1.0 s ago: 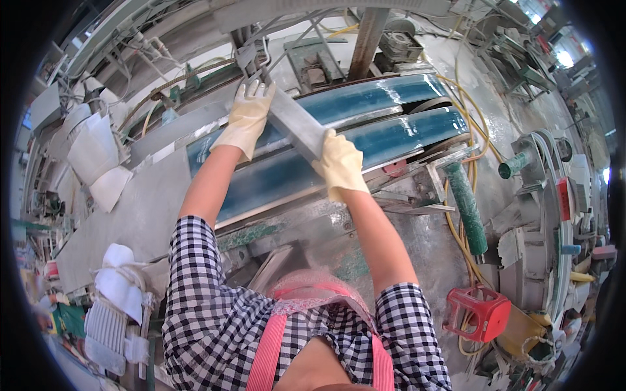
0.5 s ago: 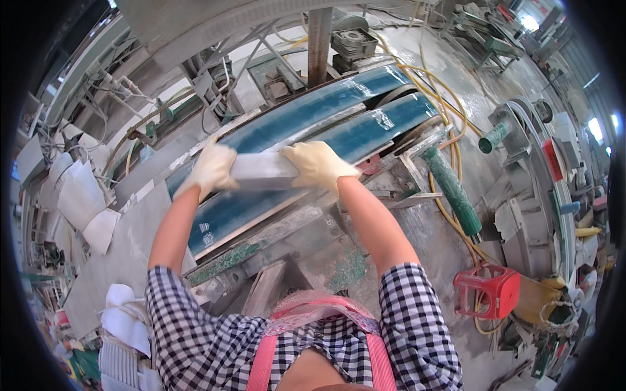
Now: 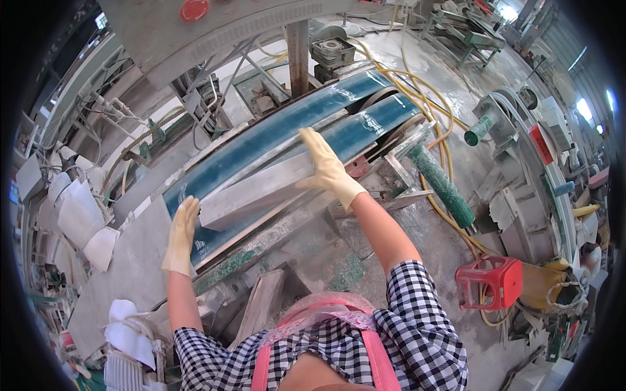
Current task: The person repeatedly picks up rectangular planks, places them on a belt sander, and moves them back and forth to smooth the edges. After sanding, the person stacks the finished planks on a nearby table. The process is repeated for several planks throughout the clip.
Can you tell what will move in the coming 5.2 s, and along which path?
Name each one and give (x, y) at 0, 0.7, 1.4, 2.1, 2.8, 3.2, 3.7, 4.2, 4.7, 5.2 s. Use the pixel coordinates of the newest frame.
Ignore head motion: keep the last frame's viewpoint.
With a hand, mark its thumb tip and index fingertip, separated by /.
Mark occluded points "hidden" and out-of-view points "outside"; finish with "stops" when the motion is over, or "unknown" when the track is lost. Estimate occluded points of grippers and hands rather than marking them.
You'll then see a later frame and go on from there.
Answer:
gray rectangular stone plank: (257, 193) (260, 193) (249, 194) (262, 217) (387, 338) (381, 360) (379, 363) (382, 387) outside outside
left hand: (192, 206)/(196, 196) (203, 213)/(206, 199) (223, 224)/(222, 223) (218, 241)/(223, 223) (403, 322)/(410, 319) (438, 351)/(435, 350) (436, 378)/(429, 377) outside outside outside
right hand: (297, 183)/(301, 136) (296, 189)/(304, 149) (297, 185)/(294, 160) (313, 238)/(316, 223) (391, 381)/(391, 376) (377, 388)/(368, 387) (370, 381)/(363, 377) outside outside outside

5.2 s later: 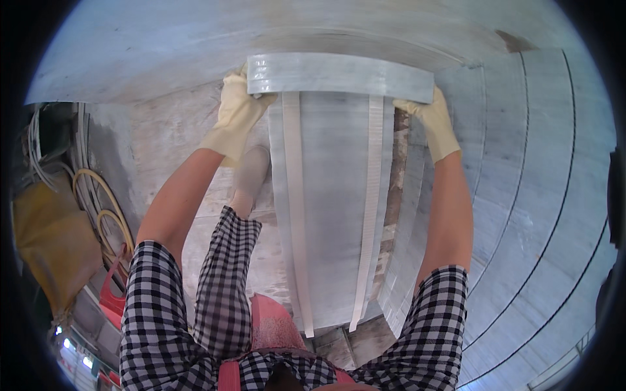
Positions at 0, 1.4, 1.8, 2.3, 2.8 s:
gray rectangular stone plank: (340, 75) (351, 79) (342, 82) (326, 73) (315, 62)
left hand: (277, 96)/(263, 73) (266, 71)/(271, 66) (262, 69)/(266, 65) (246, 57)/(237, 61) (169, 293)/(166, 291)
right hand: (396, 94)/(401, 79) (416, 78)/(414, 87) (412, 76)/(405, 83) (399, 177)/(406, 163) (330, 346)/(325, 347)

